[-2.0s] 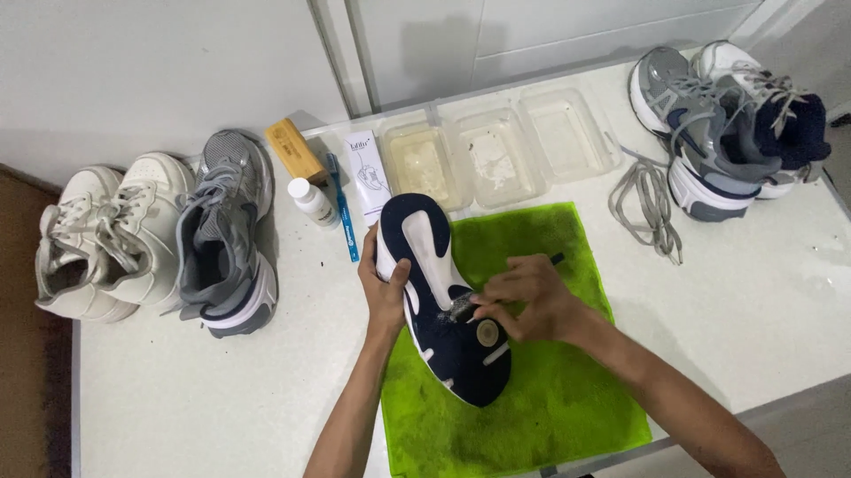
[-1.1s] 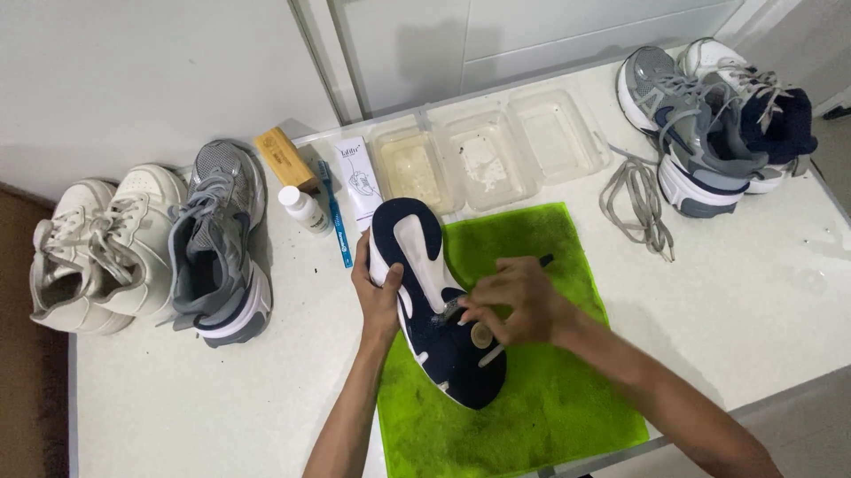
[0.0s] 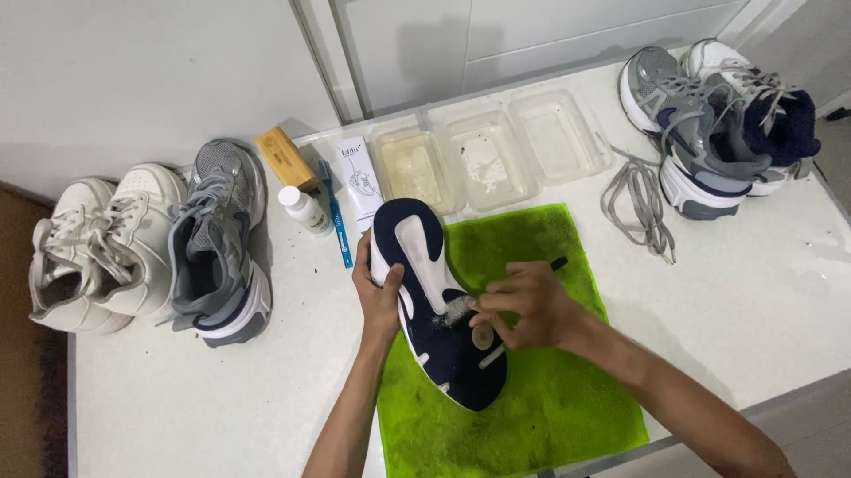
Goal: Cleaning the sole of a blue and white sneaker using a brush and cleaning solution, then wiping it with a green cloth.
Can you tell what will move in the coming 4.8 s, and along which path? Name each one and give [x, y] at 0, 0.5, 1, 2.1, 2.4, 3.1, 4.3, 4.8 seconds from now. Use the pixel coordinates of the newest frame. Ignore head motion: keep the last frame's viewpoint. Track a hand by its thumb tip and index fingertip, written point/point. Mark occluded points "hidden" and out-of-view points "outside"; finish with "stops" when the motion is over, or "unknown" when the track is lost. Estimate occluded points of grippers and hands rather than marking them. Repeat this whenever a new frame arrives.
navy and white sneaker: [437, 304] [438, 304] [439, 303] [438, 304] [439, 306] [437, 305] [418, 299] [422, 304]
black-handled cleaning brush: [507, 288] [506, 282] [506, 283] [505, 279] [507, 282] [592, 267] [503, 361] [528, 356]
green cloth: [516, 348] [516, 348] [516, 348] [516, 348] [516, 348] [516, 348] [477, 386] [480, 387]
right hand: [482, 308]/[502, 321] [469, 290]/[493, 299] [483, 302]/[513, 312] [479, 285]/[513, 298] [478, 291]/[511, 304] [535, 261]/[574, 225] [434, 386]/[441, 304] [470, 366]/[476, 298]

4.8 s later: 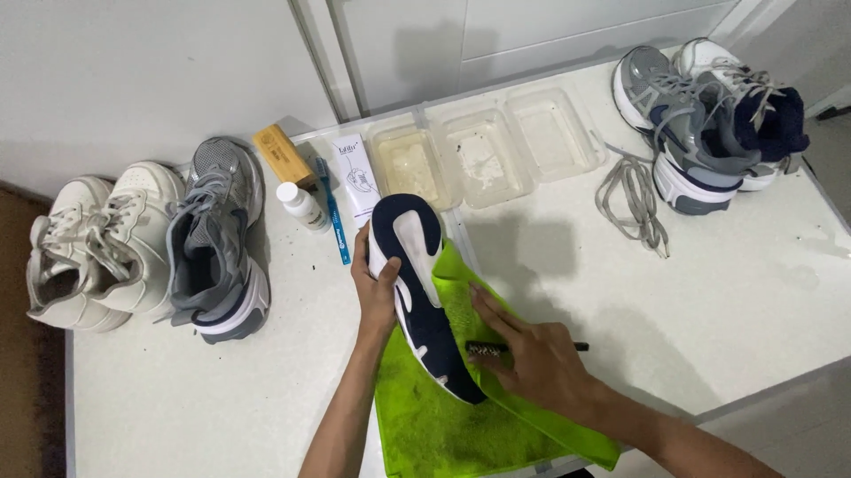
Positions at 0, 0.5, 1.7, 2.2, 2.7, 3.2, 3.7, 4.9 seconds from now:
black-handled cleaning brush: [525, 348] [504, 358] [619, 234] [509, 212] [467, 170] [493, 197] [474, 267] [458, 284]
green cloth: [479, 380] [474, 363] [509, 341] stops
right hand: [468, 358]/[473, 291] [438, 385]/[436, 321] [586, 245]/[597, 222] [483, 214]/[487, 208] [444, 168]/[447, 170] [457, 215]/[456, 204] [442, 305]/[451, 305] [431, 320]/[444, 318]

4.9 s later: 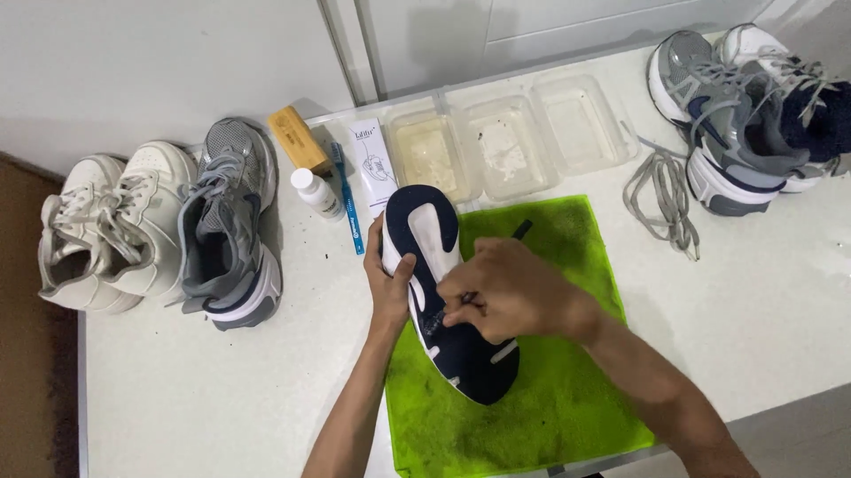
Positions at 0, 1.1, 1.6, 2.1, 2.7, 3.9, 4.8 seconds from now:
black-handled cleaning brush: [477, 281] [482, 277] [486, 269] [482, 270] [476, 277] [481, 274] [487, 263]
right hand: [448, 318]/[461, 317] [451, 308]/[476, 310] [447, 298]/[470, 305] [458, 307]/[477, 311] [438, 319]/[463, 323] [453, 315]/[474, 319] [464, 299]/[467, 304]

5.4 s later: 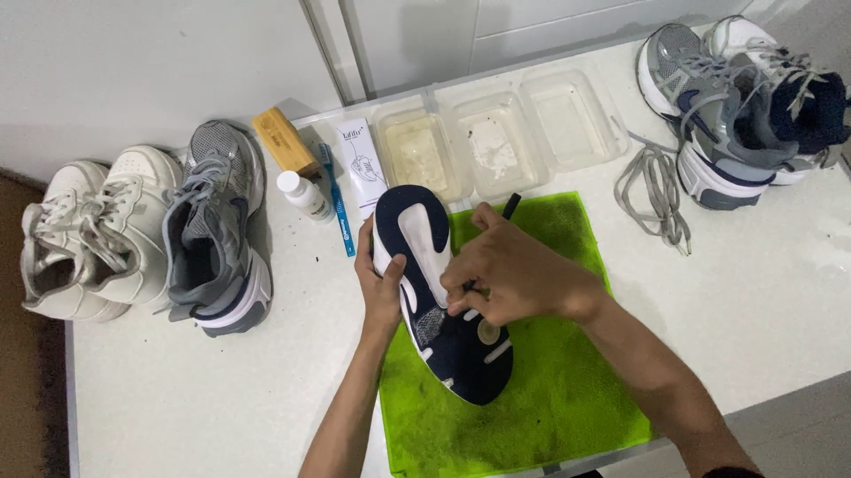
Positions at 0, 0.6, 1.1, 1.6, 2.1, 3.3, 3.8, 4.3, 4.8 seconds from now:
black-handled cleaning brush: [479, 264] [488, 247] [486, 247] [487, 249] [485, 255] [479, 265] [477, 263] [473, 270] [472, 277]
right hand: [452, 305]/[465, 307] [458, 298]/[481, 297] [460, 295]/[475, 298] [458, 295]/[475, 298] [454, 293]/[473, 298] [441, 292]/[456, 302] [439, 299]/[456, 305] [441, 307]/[453, 311] [427, 317]/[448, 323]

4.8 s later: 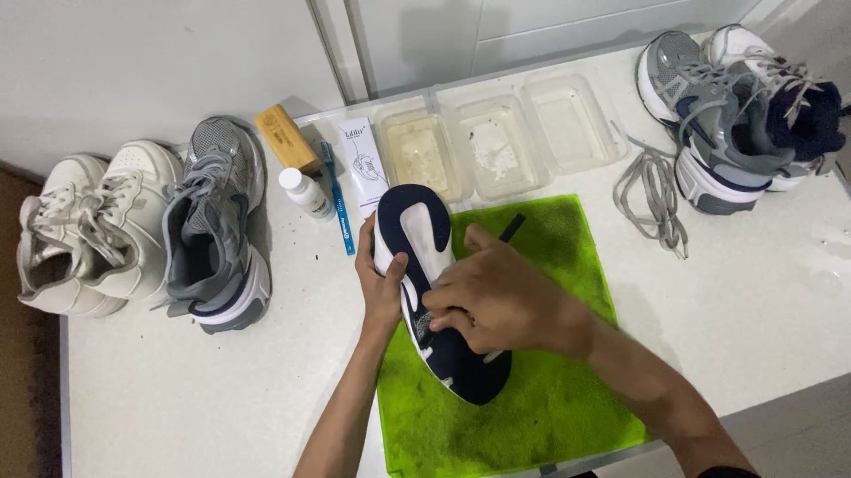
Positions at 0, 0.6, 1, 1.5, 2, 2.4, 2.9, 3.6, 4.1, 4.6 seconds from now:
black-handled cleaning brush: [473, 276] [480, 264] [493, 257] [477, 266] [488, 258] [490, 252] [479, 270] [478, 262] [538, 259] [585, 272]
right hand: [428, 315]/[448, 321] [437, 303]/[457, 307] [450, 302]/[472, 304] [441, 310]/[449, 311] [449, 312]/[473, 309] [448, 303]/[469, 300] [438, 309]/[468, 309] [438, 297]/[454, 303] [494, 305]/[500, 229] [575, 286]/[585, 259]

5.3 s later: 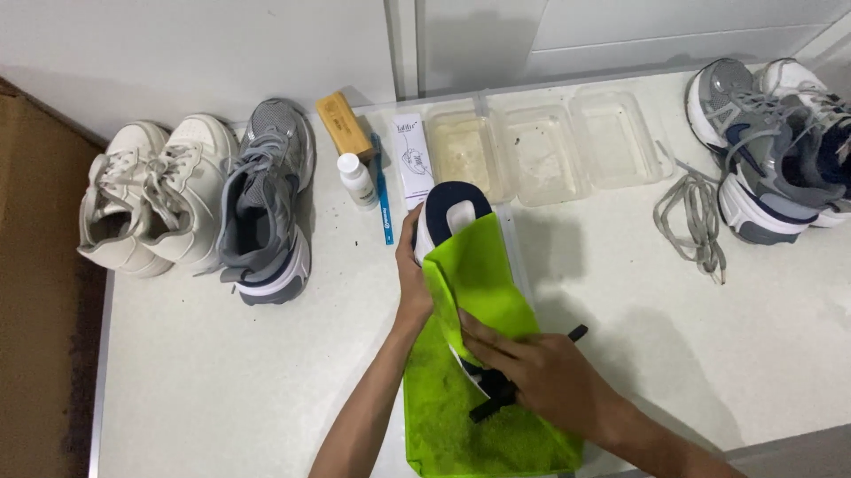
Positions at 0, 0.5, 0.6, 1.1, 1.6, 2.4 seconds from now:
navy and white sneaker: [449, 232] [479, 291] stops
black-handled cleaning brush: [529, 373] [630, 326] [659, 306] [691, 376] [699, 300] [544, 166]
green cloth: [485, 358] [544, 350] [550, 343] stops
right hand: [529, 370]/[462, 338] [624, 323]/[591, 259] [664, 321]/[636, 260] [640, 401]/[661, 289] [652, 315]/[666, 257] [514, 171]/[509, 163]

